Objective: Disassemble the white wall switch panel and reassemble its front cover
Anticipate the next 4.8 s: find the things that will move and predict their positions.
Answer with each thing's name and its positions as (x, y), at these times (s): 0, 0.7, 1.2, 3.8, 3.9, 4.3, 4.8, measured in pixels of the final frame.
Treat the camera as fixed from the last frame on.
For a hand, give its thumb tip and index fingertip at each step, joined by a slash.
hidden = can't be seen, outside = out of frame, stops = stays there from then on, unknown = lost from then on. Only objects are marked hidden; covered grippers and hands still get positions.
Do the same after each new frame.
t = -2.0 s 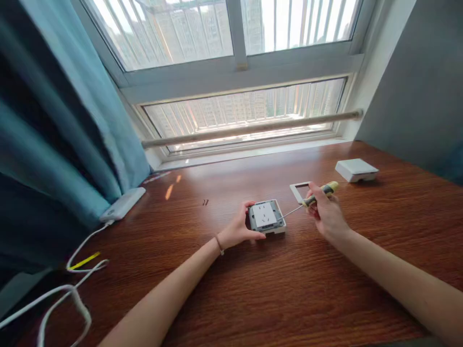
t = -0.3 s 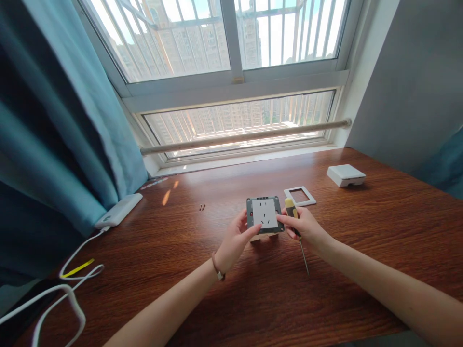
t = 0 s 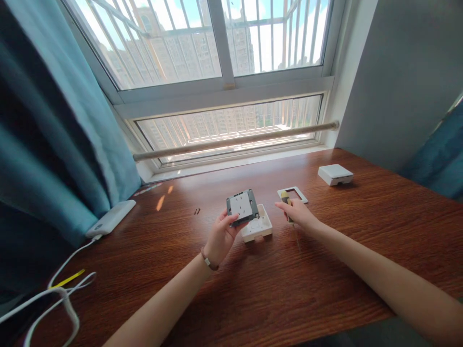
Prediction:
grey and white socket module: (242, 207) (277, 241) (262, 220) (245, 229) stops
white open mounting box: (257, 225) (257, 225) (257, 225) hidden (162, 205) stops
yellow and black screwdriver: (291, 215) (287, 228) (290, 233) stops
left hand: (239, 214)/(240, 203) (276, 252)/(275, 230) (261, 232)/(257, 214) unknown
right hand: (275, 204)/(283, 217) (276, 218)/(280, 218) (269, 216)/(267, 216) (254, 235)/(253, 216) (253, 234)/(253, 216) (253, 232)/(253, 222) (253, 230)/(253, 218)

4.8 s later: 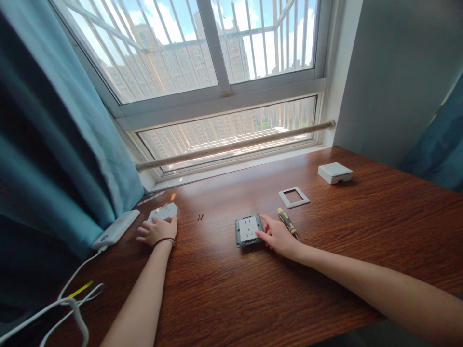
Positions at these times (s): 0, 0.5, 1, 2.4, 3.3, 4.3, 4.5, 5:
left hand: (175, 215)/(157, 220) (177, 213)/(156, 211) (246, 229)/(236, 205) unknown

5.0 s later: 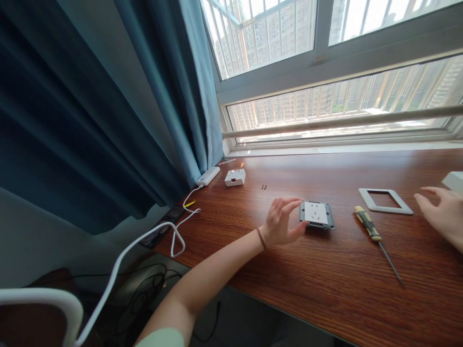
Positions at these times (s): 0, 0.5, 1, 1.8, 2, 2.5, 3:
white square cover frame: (385, 200) (382, 199) (385, 198) (320, 207) (317, 208) (314, 212) (315, 214)
left hand: (306, 227)/(303, 205) (307, 211)/(303, 191) (309, 213)/(306, 194) (311, 220)/(310, 198) (310, 220)/(309, 198) (312, 234)/(307, 193) (312, 234)/(308, 196)
right hand: (410, 195)/(420, 189) (392, 203)/(398, 195) (397, 202)/(404, 192) (332, 210)/(332, 213) (329, 212)/(332, 215) (325, 212)/(330, 218) (327, 215)/(331, 218)

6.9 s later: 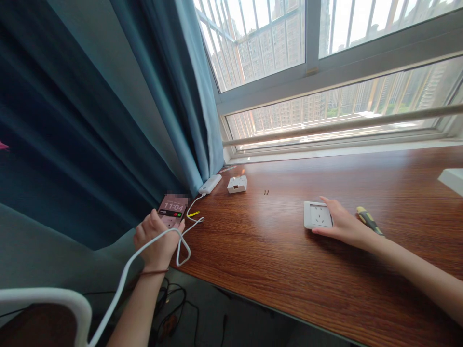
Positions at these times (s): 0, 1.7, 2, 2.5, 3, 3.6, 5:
black smartphone: (171, 214) (171, 236) stops
left hand: (182, 222)/(154, 209) (216, 293)/(212, 293) (295, 241)/(295, 234) (306, 201)/(305, 205) (311, 206)/(304, 204) (314, 208)/(313, 212) (314, 206)/(313, 211)
right hand: (315, 229)/(318, 197) (315, 227)/(319, 198) (316, 231)/(319, 197) (327, 210)/(327, 207) (327, 210)/(328, 207) (331, 207)/(336, 216) (331, 204)/(333, 210)

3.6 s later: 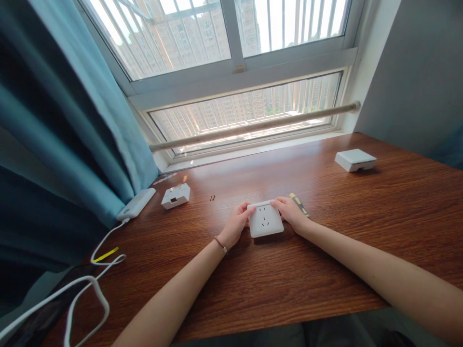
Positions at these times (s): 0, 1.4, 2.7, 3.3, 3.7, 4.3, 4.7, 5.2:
grey and white socket module: (265, 220) (263, 210) (262, 204) (263, 203) (262, 203) (264, 201) (238, 186) (200, 187)
white square cover frame: (265, 220) (263, 210) (262, 204) (263, 203) (262, 203) (264, 201) (238, 186) (200, 187)
left hand: (256, 207)/(256, 211) (255, 205)/(257, 210) (256, 205)/(255, 209) (257, 207)/(257, 206) (258, 208)/(257, 206) (256, 207)/(256, 202) (231, 195)/(230, 191) (195, 193)/(192, 191)

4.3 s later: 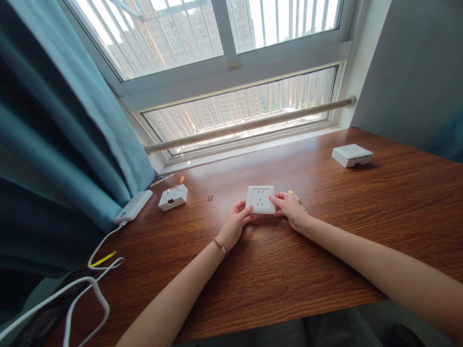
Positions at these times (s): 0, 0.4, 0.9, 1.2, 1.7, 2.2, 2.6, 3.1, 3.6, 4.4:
grey and white socket module: (261, 200) (234, 185) (196, 188) stops
white square cover frame: (261, 200) (234, 185) (196, 188) stops
left hand: (254, 206)/(253, 201) (228, 194)/(227, 190) (192, 193)/(189, 192) (191, 195)/(187, 196) (187, 196)/(184, 198) (174, 197)/(173, 195) (176, 197)/(178, 199) (184, 193)/(174, 192) (258, 224)/(263, 220) (276, 204)/(273, 211)
right hand: (269, 197)/(271, 201) (266, 197)/(266, 202) (266, 199)/(265, 205) (266, 199)/(265, 205) (266, 199)/(265, 205) (266, 199)/(265, 205) (266, 199)/(265, 205) (265, 198)/(265, 205) (296, 171)/(298, 169) (343, 161)/(378, 144)

